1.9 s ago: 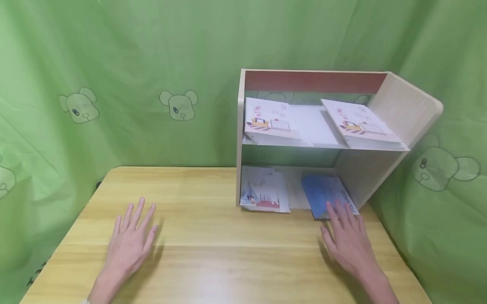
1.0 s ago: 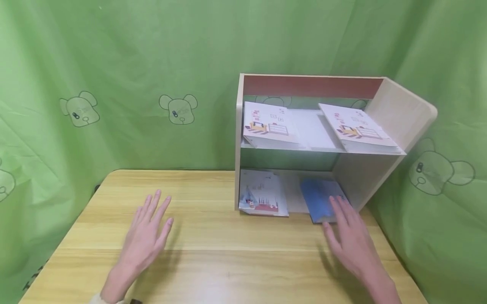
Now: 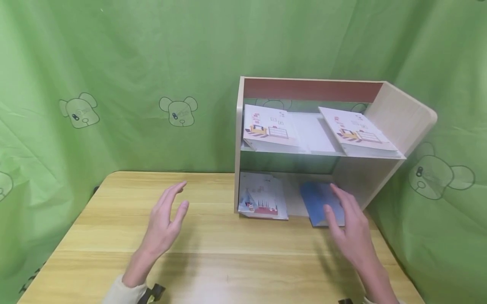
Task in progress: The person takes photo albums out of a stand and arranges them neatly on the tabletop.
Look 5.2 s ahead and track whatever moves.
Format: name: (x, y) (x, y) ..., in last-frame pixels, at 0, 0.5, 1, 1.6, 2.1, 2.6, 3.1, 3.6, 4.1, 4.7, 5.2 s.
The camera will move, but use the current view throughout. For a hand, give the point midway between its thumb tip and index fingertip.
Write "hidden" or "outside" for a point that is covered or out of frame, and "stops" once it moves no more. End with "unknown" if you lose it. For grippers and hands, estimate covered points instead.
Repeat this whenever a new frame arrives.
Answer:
left hand: (199, 191) (212, 187) (221, 181) (233, 170) (240, 162) (247, 158) (253, 149) (256, 143) (261, 139) stops
right hand: (339, 195) (339, 189) (337, 184) (332, 174) (328, 168) (329, 163) (327, 156) (325, 152) (323, 148) (317, 147) (317, 149)

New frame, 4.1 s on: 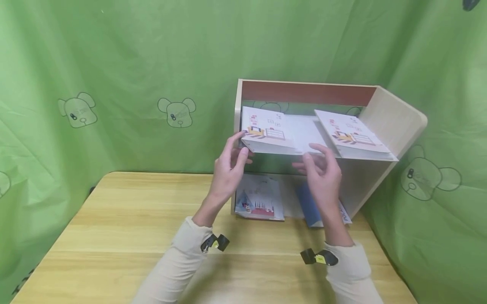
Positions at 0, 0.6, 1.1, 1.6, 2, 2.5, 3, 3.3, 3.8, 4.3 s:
white photo album with furniture illustration: (268, 129) (268, 130) (268, 131) (268, 132) (269, 132) (272, 133) (273, 136) (273, 137) (274, 141) (274, 145)
left hand: (258, 140) (260, 138) (260, 138) (260, 140) (261, 141) (261, 144) (260, 151) (259, 155) (260, 158) (260, 162)
right hand: (318, 149) (313, 148) (313, 150) (314, 152) (314, 154) (316, 158) (317, 162) stops

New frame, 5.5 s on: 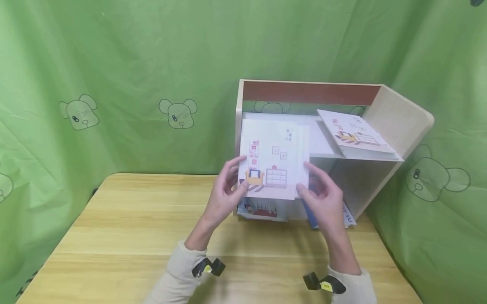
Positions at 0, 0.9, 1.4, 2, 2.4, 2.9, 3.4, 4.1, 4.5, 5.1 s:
white photo album with furniture illustration: (274, 160) (273, 167) (268, 169) (259, 169) (248, 169) (234, 169) (225, 169) (216, 167) (206, 165) (191, 162)
left hand: (259, 170) (258, 179) (252, 181) (242, 183) (232, 183) (218, 184) (209, 183) (200, 182) (189, 180) (174, 177)
right hand: (313, 175) (312, 182) (308, 184) (300, 183) (289, 182) (276, 181) (266, 180) (256, 177) (246, 175) (232, 172)

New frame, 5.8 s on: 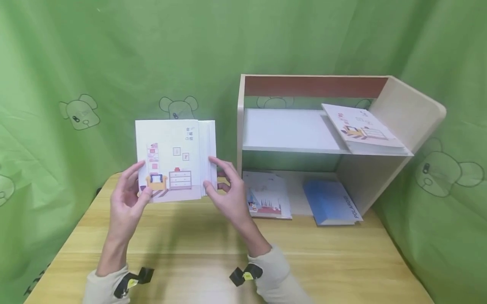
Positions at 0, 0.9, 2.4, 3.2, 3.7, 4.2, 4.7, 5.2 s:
white photo album with furniture illustration: (177, 160) (162, 160) (149, 162) (146, 167) (145, 168) (146, 172) (149, 175) (151, 179)
left hand: (160, 176) (145, 174) (135, 173) (133, 177) (133, 178) (135, 180) (138, 183) (141, 185)
right hand: (220, 170) (204, 170) (191, 173) (187, 176) (186, 179) (186, 182) (186, 185) (187, 189)

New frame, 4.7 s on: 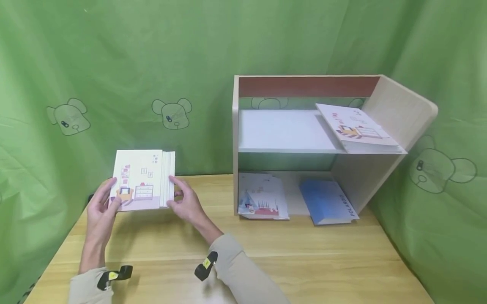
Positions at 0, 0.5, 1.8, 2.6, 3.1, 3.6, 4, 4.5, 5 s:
white photo album with furniture illustration: (142, 180) (145, 183) (152, 190) (152, 196) (152, 198) stops
left hand: (131, 188) (134, 191) (140, 196) (140, 200) (141, 202) stops
right hand: (182, 189) (182, 193) (185, 202) (184, 207) (184, 209) (183, 210) (185, 211) stops

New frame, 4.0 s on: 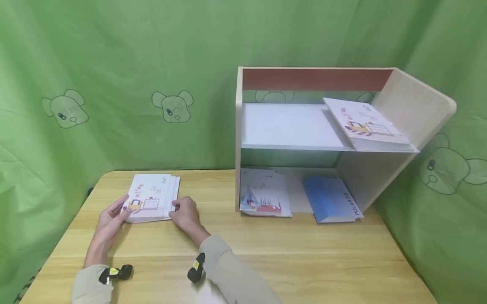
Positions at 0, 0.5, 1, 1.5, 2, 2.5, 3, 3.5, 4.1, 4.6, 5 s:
left hand: (143, 201) (143, 202) (140, 201) (147, 198) (156, 192) (175, 186) (183, 184) (195, 182) (208, 179) (223, 179) (240, 178)
right hand: (185, 207) (187, 208) (188, 205) (190, 198) (200, 195) (214, 192) (224, 191) (242, 188) (260, 184) (277, 182) (295, 179)

